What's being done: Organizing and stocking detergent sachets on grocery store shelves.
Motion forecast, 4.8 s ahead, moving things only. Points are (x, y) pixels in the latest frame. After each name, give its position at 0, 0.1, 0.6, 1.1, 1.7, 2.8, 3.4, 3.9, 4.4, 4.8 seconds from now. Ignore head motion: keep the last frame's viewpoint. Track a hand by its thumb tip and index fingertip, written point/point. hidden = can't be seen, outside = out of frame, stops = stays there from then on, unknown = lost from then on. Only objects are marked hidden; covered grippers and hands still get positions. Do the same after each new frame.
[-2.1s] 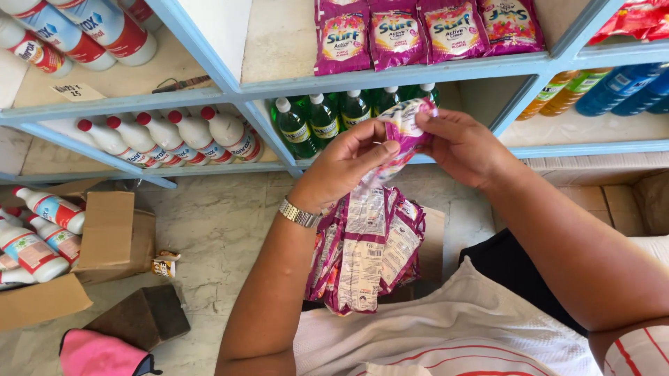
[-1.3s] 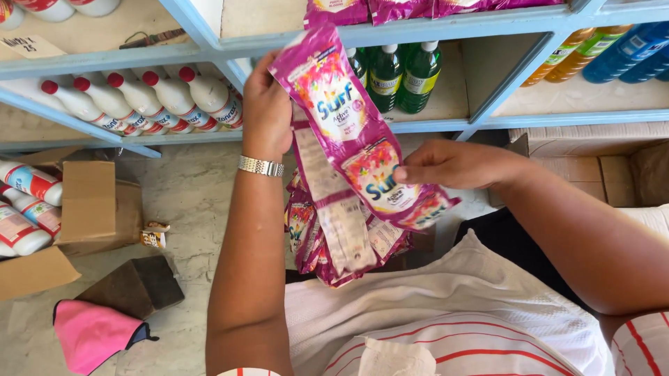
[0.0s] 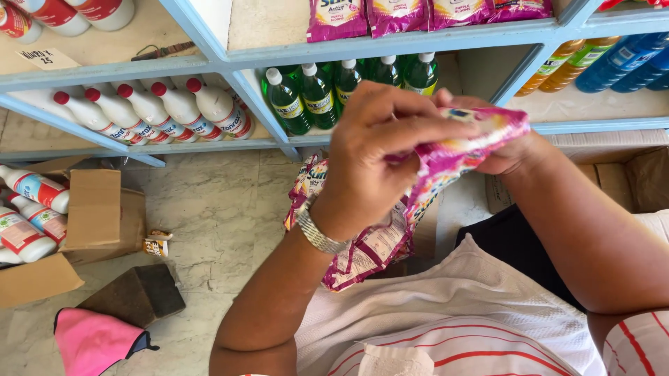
purple Surf detergent sachet strip: (452, 157) (470, 139) (451, 143) (420, 126) (407, 117) (412, 143) (416, 143) (416, 138) (414, 135) (420, 123)
left hand: (443, 148)/(467, 129) (461, 173)/(492, 155) (430, 168)/(435, 160) (396, 116)/(402, 105) (393, 124)/(383, 76) (388, 127)/(393, 136) (387, 129)/(392, 140) (380, 128)/(388, 130) (376, 116)/(385, 121) (406, 141)/(406, 129)
right hand: (447, 96)/(422, 115) (469, 73)/(427, 90) (468, 98)/(460, 66) (440, 124)/(433, 75) (434, 107)/(425, 105) (431, 114)/(438, 110) (434, 113)/(441, 110) (440, 105)/(447, 103) (441, 102)/(447, 101) (458, 81)/(461, 86)

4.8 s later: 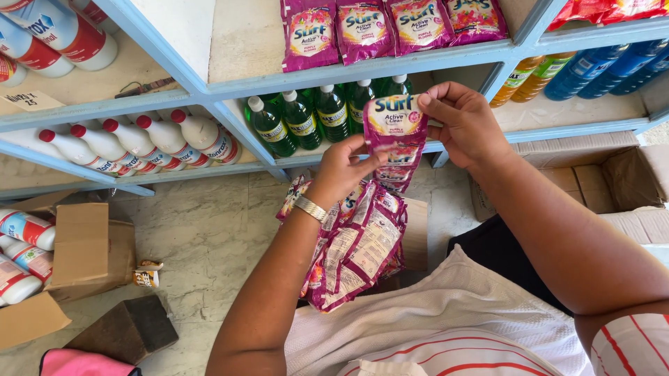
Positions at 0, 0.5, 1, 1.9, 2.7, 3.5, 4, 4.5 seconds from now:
purple Surf detergent sachet strip: (395, 138) (384, 148) (375, 130) (364, 138) (328, 107) (328, 116) (357, 94) (408, 77)
white towel: (450, 302) (450, 302) (450, 302) (446, 272) (434, 281) stops
left hand: (384, 155)/(384, 144) (369, 133)/(370, 126) (362, 101)/(363, 91) (344, 114)/(344, 101) (293, 75)/(286, 63) (300, 68)/(294, 62) (361, 132)/(325, 74) (378, 148)/(385, 152)
right hand: (426, 97)/(429, 101) (407, 125)/(406, 92) (420, 190)/(432, 172) (498, 141)/(511, 137) (341, 66)/(344, 71) (327, 111)/(319, 70) (350, 68)/(343, 53) outside

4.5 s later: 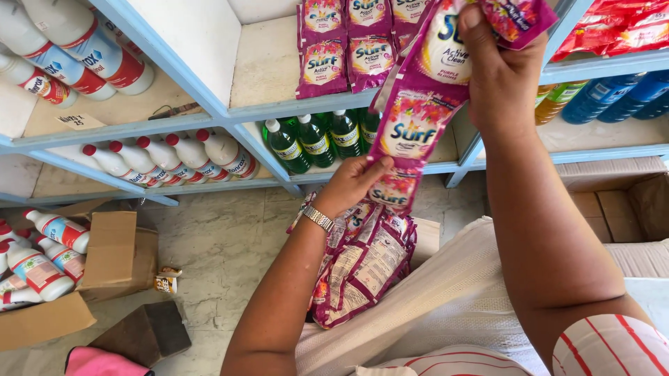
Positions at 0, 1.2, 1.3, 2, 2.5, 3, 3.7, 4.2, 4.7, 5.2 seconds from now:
purple Surf detergent sachet strip: (423, 104) (460, 101) (454, 101) (437, 106) (367, 150) (288, 119) (333, 135) (338, 136) (345, 144) (343, 134)
left hand: (392, 169)/(399, 172) (405, 182)/(415, 184) (404, 181)/(412, 179) (393, 160)/(421, 171) (326, 121)/(360, 120) (293, 117)/(288, 107) (346, 138)/(339, 117) (348, 143)/(335, 118) (354, 144)/(352, 126) (304, 113)/(295, 107)
right hand: (466, 16)/(468, 9) outside outside (502, 16)/(508, 12) (373, 159)/(355, 142) (368, 179)/(338, 135) (340, 138)/(347, 103) (340, 144)/(345, 114) (342, 144)/(334, 122) (345, 133)/(341, 121)

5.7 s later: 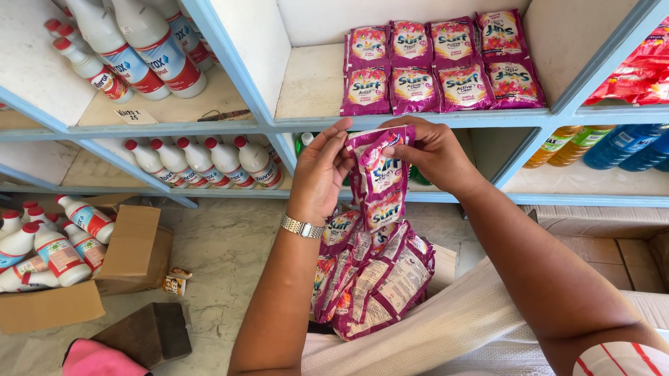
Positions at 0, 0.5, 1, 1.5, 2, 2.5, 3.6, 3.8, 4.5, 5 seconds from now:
purple Surf detergent sachet strip: (380, 172) (396, 165) (394, 164) (404, 161) (404, 158) (371, 159) (343, 163) (329, 152) (304, 102) (304, 27)
left hand: (342, 136)/(346, 124) (366, 146)/(367, 119) (371, 141)/(369, 129) (424, 179)/(401, 131) (412, 162)/(391, 139) (361, 141)/(361, 134) (324, 132)/(320, 124) (313, 125)/(306, 119) (279, 75)/(276, 70) outside
right hand: (387, 151)/(378, 137) (400, 143)/(393, 136) (402, 142)/(395, 133) (411, 127)/(408, 122) (416, 124)/(416, 120) (376, 151)/(379, 129) (363, 179)/(351, 167) (350, 186)/(345, 168) (337, 177)/(345, 134) (328, 91)/(348, 66)

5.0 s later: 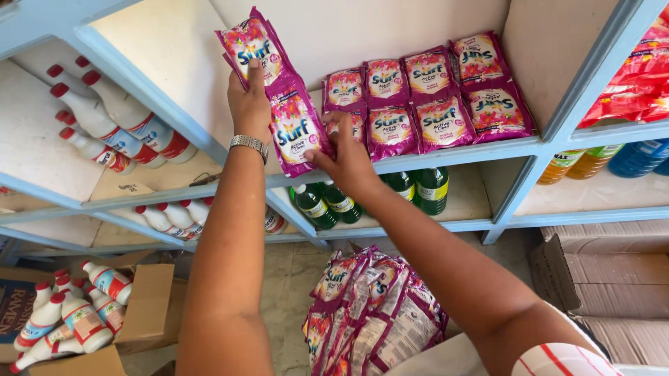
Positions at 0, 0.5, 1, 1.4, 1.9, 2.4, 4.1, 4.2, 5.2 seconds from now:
purple Surf detergent sachet strip: (277, 96) (305, 108) (310, 110) (307, 116) (305, 128) (310, 128) (298, 183) stops
left hand: (255, 61)/(259, 64) (293, 83)/(286, 89) (298, 92)/(293, 71) (292, 111)/(278, 108) (304, 139)/(281, 121) (320, 127)/(302, 95) (350, 224)/(341, 199) (360, 258)/(355, 238) (316, 295)/(313, 293)
right hand: (308, 156)/(325, 128) (314, 157)/(306, 133) (316, 160)/(310, 140) (319, 160)/(308, 140) (323, 162)/(325, 144) (319, 168)/(330, 143) unknown

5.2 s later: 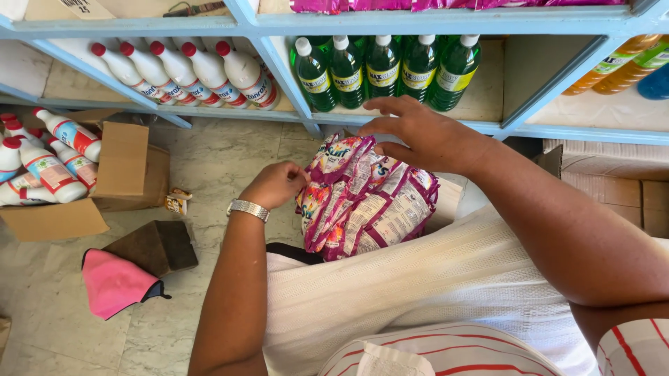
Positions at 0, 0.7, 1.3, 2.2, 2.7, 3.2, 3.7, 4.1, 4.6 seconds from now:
purple Surf detergent sachet strip: (326, 204) (325, 196) (316, 180) (343, 76) (362, 72) (399, 103) (396, 111) (410, 112) (411, 112)
left hand: (309, 180)/(304, 179) (308, 175)/(307, 177) (304, 150)/(308, 148) (313, 4)/outside (316, 34)/(308, 3) (367, 90)/(360, 44) (370, 76)/(377, 50) (370, 87)/(377, 61) (370, 82)/(374, 66)
right hand: (380, 150)/(356, 131) (382, 150)/(360, 130) (367, 163)/(352, 143) (360, 136)/(346, 128) (392, 109)/(373, 104) (415, 69)/(396, 60) (415, 70)/(403, 68) (420, 73)/(411, 71) (422, 81)/(418, 75)

